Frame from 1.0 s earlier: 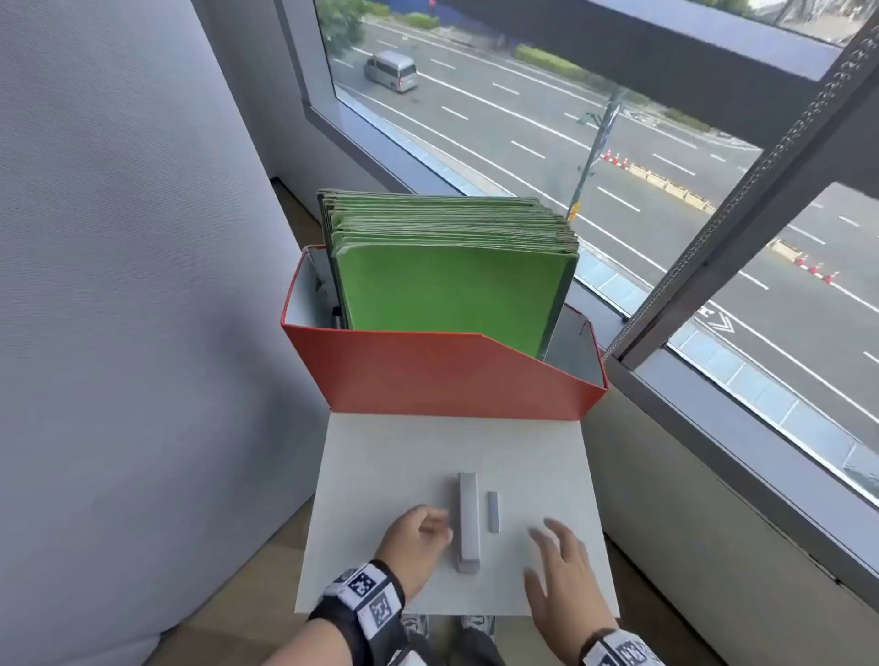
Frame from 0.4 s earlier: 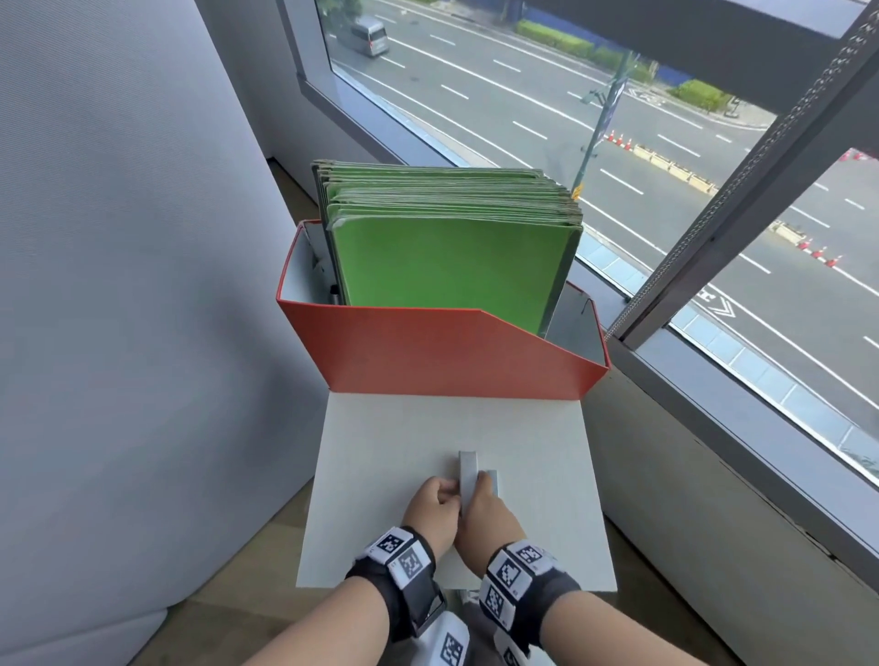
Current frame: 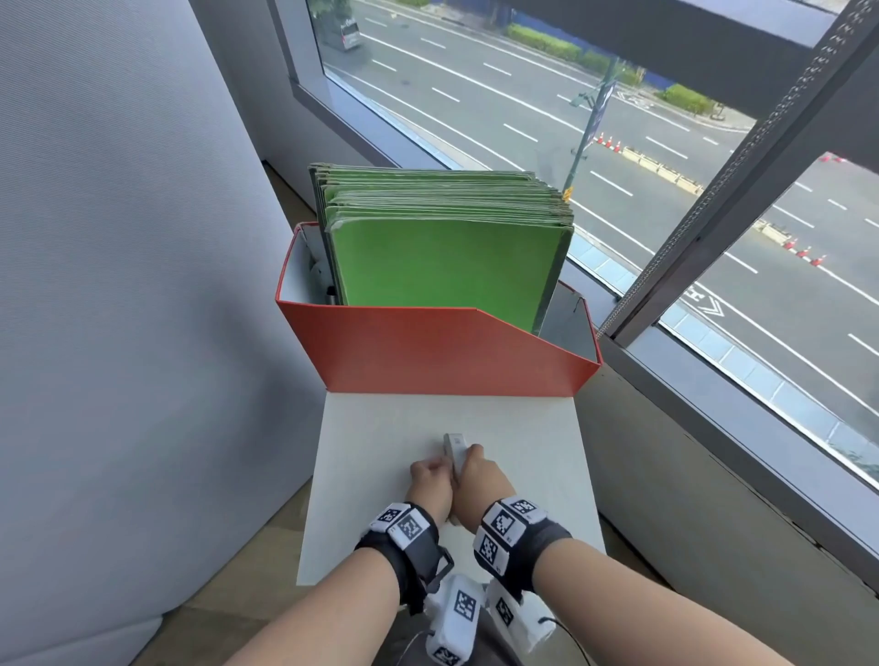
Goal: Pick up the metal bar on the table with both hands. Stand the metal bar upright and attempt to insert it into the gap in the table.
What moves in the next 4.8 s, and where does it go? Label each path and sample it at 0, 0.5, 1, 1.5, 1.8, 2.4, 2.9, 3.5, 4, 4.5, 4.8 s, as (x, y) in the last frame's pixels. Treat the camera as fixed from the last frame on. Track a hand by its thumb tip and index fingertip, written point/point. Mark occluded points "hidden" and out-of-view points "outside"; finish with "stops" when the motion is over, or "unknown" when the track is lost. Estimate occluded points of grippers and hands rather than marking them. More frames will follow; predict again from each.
grey metal stapler (bar-shaped): (455, 467) (450, 464) (456, 488) (454, 466) (456, 473) (452, 476) (458, 479) stops
small strip of staples: (487, 485) (487, 485) (487, 485) (487, 485) (487, 485) (487, 485) (476, 482) (462, 479) (458, 484) hidden hidden
left hand: (447, 469)/(456, 479) (444, 454)/(462, 448) (444, 492)/(461, 484) (450, 487)/(469, 474) (448, 503)/(473, 480) (436, 484)/(459, 482) (445, 484)/(467, 482) (452, 481)/(469, 487) (452, 483)/(463, 492) (449, 485)/(466, 485) (447, 484)/(467, 483)
right hand: (454, 494)/(466, 465) (451, 474)/(467, 427) (460, 447)/(477, 465) (442, 397)/(462, 397) (445, 392)/(473, 407) (483, 427)/(495, 442) (487, 476)/(489, 476) (464, 460)/(469, 459) (463, 462)/(455, 464) (451, 493)/(450, 492) (450, 500)/(449, 502)

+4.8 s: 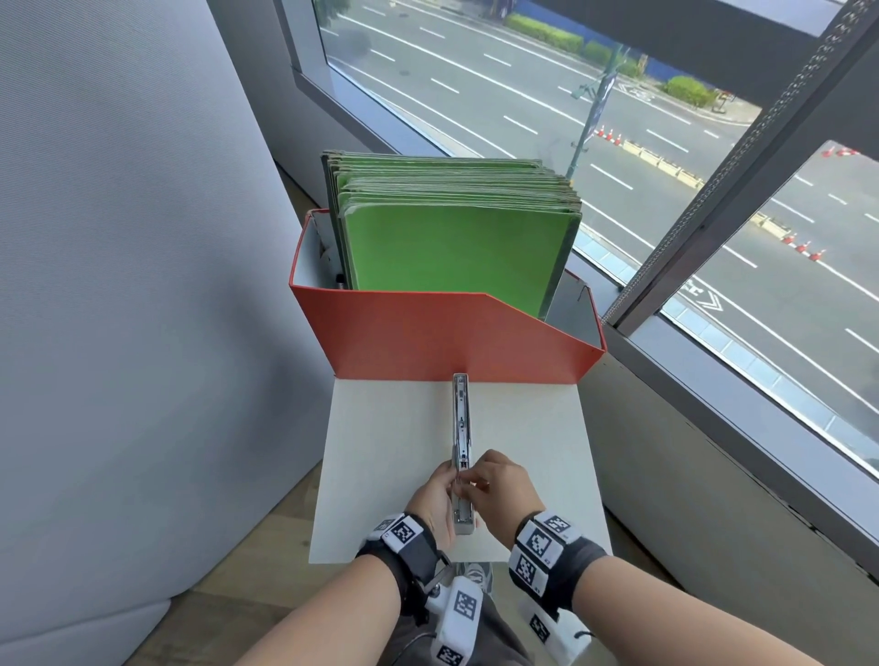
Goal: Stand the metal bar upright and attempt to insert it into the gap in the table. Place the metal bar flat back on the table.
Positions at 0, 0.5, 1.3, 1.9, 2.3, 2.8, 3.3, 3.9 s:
grey metal stapler (bar-shaped): (463, 467) (460, 467) (465, 470) (463, 469) (460, 459) (458, 461) (457, 468) (513, 428)
left hand: (454, 467)/(474, 466) (455, 466)/(473, 463) (458, 480)/(473, 478) (457, 447)/(470, 463) (457, 422)/(476, 447) (466, 440)/(473, 451) (462, 442)/(470, 456) (513, 431)/(513, 411)
right hand: (458, 482)/(457, 483) (461, 487)/(466, 500) (465, 382)/(469, 389) (461, 433)/(460, 418) (466, 492)/(466, 478) (459, 497)/(460, 483) (453, 486)/(461, 460) (508, 447)/(511, 417)

